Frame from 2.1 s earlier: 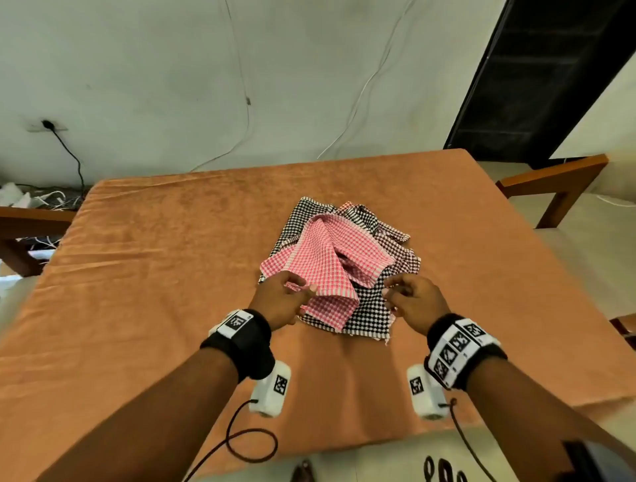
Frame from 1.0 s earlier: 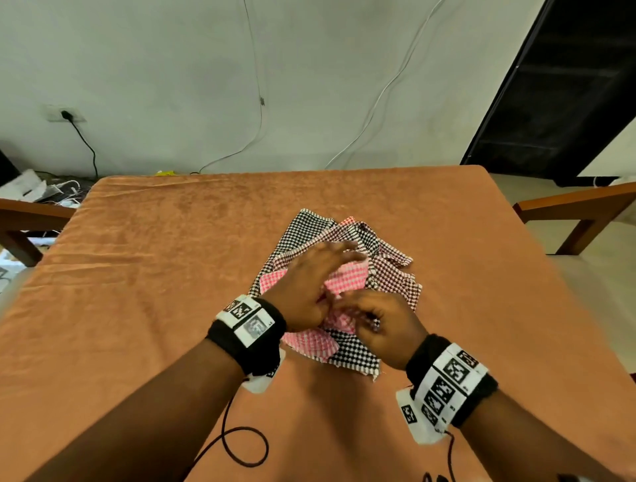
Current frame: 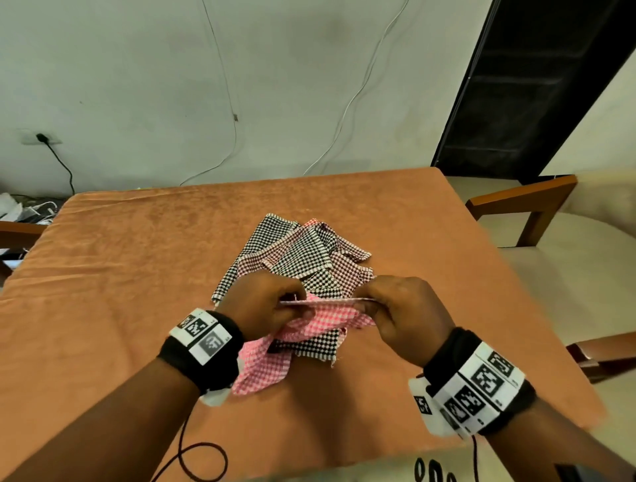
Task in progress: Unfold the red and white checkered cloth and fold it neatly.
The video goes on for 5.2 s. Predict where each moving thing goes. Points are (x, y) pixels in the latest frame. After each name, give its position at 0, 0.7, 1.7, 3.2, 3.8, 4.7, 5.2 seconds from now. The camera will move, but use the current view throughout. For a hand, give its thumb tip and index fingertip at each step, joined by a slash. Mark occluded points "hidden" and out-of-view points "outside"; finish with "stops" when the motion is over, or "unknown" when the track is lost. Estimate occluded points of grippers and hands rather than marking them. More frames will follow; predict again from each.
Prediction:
red and white checkered cloth: (303, 326) (336, 303) (516, 234) (461, 368) (454, 369) (461, 363) (456, 365)
left hand: (305, 310)/(299, 304) (201, 283)/(204, 287) (360, 219)/(357, 214) (378, 297)/(390, 284) (341, 294)/(339, 295) (436, 336)/(417, 305) (425, 345)/(404, 308)
right hand: (363, 304)/(356, 304) (502, 254)/(497, 249) outside (526, 298)/(513, 290) (522, 305)/(517, 300) (472, 324)/(469, 301) (475, 324)/(475, 297)

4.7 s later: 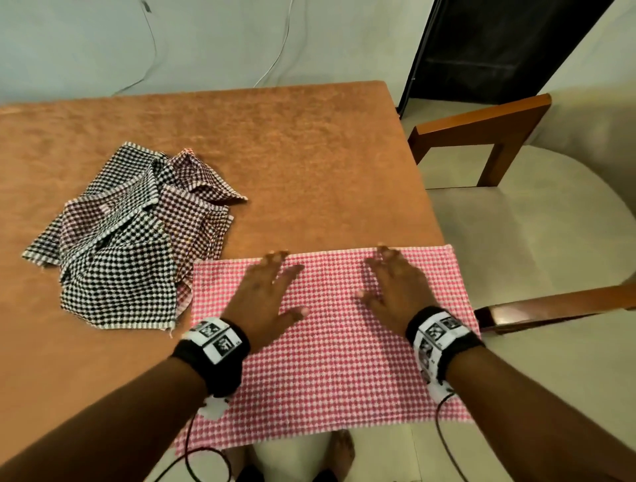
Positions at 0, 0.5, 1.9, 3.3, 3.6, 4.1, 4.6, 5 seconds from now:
red and white checkered cloth: (331, 338) (331, 337) (332, 337) (348, 376) (323, 343) (271, 339) stops
left hand: (307, 306)/(299, 265) (301, 314)/(290, 267) (246, 403)/(216, 351) (376, 252)/(366, 265) (313, 258)/(294, 271) (222, 273)/(201, 274) (209, 270)/(194, 261) (211, 272)/(197, 260)
right hand: (361, 289)/(370, 259) (370, 287)/(382, 253) (441, 360)/(466, 328) (394, 407)/(384, 386) (330, 429)/(320, 407) (210, 431)/(209, 418) (174, 444)/(183, 444) (346, 403)/(355, 384)

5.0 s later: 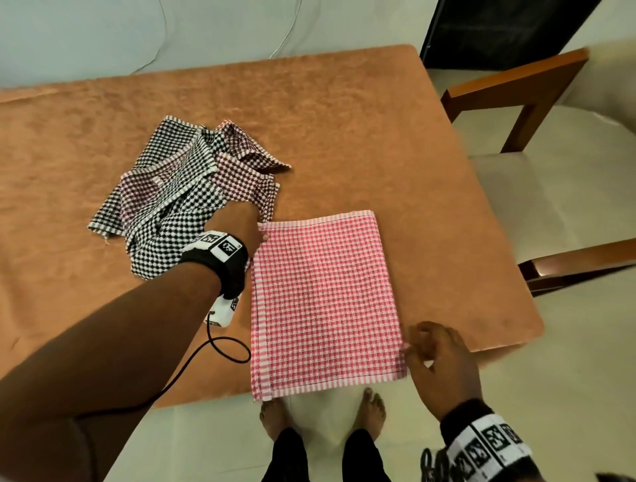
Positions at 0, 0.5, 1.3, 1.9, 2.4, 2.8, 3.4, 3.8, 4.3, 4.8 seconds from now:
red and white checkered cloth: (323, 300) (323, 299) (373, 274) (396, 284) (386, 282) (392, 280) (378, 277) (378, 277) (368, 272) (381, 266)
left hand: (267, 236)/(252, 226) (268, 235)/(255, 224) (300, 225)/(290, 222) (399, 192)/(400, 178) (400, 215)/(413, 187) (400, 187)/(403, 179) (400, 268)/(418, 244) (400, 257)/(402, 214) (371, 406)/(366, 349) (391, 377)/(374, 335)
right hand: (409, 347)/(415, 331) (384, 371)/(400, 360) (466, 324)/(469, 314) (470, 309)/(475, 308) (455, 296)/(451, 284) (468, 304)/(465, 292) (385, 297)/(401, 267) (402, 309)/(423, 279) (374, 280)/(356, 249) (380, 228)/(371, 200)

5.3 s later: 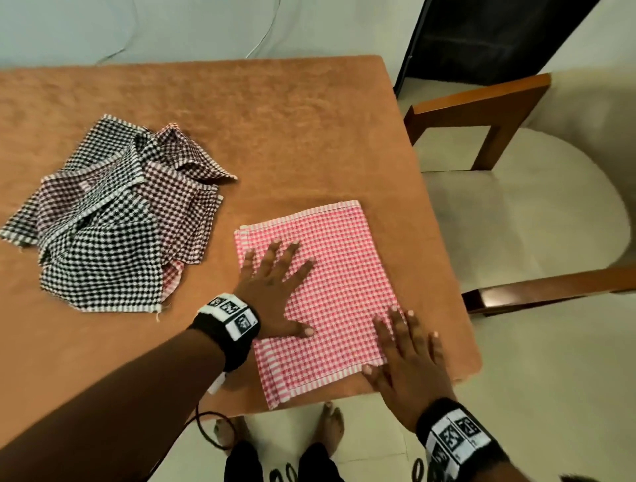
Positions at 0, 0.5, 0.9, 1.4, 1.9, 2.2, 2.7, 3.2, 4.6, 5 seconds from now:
red and white checkered cloth: (323, 296) (321, 296) (323, 297) (323, 300) (324, 306) (319, 284) (315, 276) (312, 272) (314, 284) (274, 270)
left hand: (312, 331)/(307, 258) (292, 401)/(267, 363) (302, 412)/(284, 357) (280, 415)/(286, 401) (264, 365)/(261, 355) (255, 273)/(252, 270) (253, 253)/(240, 237) (323, 298)/(301, 252) (344, 246)/(328, 245) (261, 260)/(257, 254)
right hand: (369, 364)/(383, 316) (400, 344)/(404, 323) (407, 358)/(403, 339) (421, 361)/(402, 349) (407, 331)/(397, 325) (374, 250)/(373, 248) (366, 233)/(367, 220) (305, 287)/(311, 247) (325, 298)/(321, 282) (261, 322)/(258, 306)

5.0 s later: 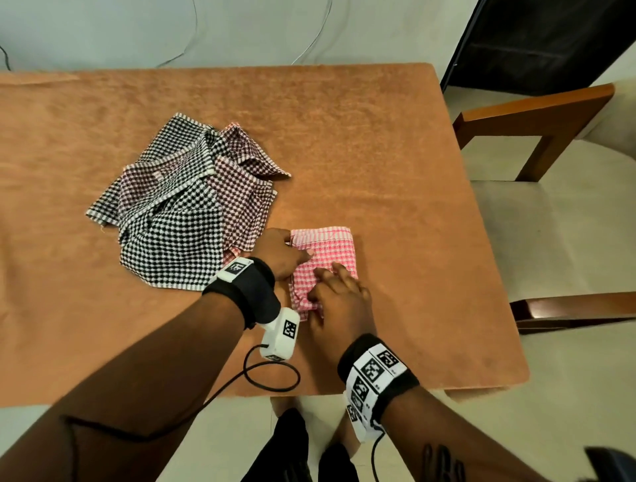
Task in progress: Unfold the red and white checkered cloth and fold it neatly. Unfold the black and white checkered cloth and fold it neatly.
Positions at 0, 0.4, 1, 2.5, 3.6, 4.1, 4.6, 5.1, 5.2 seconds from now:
red and white checkered cloth: (323, 263) (320, 271) (310, 279) (315, 278) (462, 323) stops
black and white checkered cloth: (176, 226) (176, 226) (176, 226) (176, 226) (176, 226) (176, 226) (189, 225) (168, 237) (171, 242)
left hand: (310, 253)/(306, 248) (299, 258)/(283, 248) (353, 294)/(366, 250) (297, 301)/(273, 282) (451, 359)/(436, 349) (386, 348)/(374, 338) (180, 223)/(175, 201) (155, 234)/(157, 225) (143, 251)/(151, 231)
right hand: (310, 311)/(307, 295) (298, 314)/(295, 300) (314, 305)/(323, 267) (340, 291)/(347, 290) (504, 349)/(512, 346) (487, 354)/(495, 333) (220, 250)/(217, 234) (166, 233)/(177, 234) (167, 235)/(178, 239)

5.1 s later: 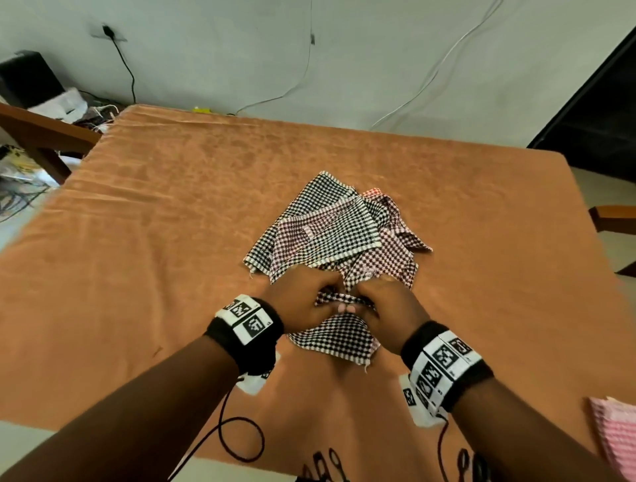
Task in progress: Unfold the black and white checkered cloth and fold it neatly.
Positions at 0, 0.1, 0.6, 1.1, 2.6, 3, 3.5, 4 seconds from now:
black and white checkered cloth: (336, 303) (343, 310) (401, 348) (386, 342) (483, 328) (549, 226) (552, 250) (516, 296)
left hand: (346, 307)/(341, 295) (328, 321)/(330, 299) (291, 323)/(318, 295) (313, 339)/(318, 320) (363, 237)/(346, 238) (457, 128)/(440, 123) (457, 292)/(443, 285) (439, 333)/(422, 297)
right hand: (350, 306)/(357, 307) (366, 315)/(374, 320) (521, 345)/(511, 356) (448, 396)/(450, 364) outside outside outside outside

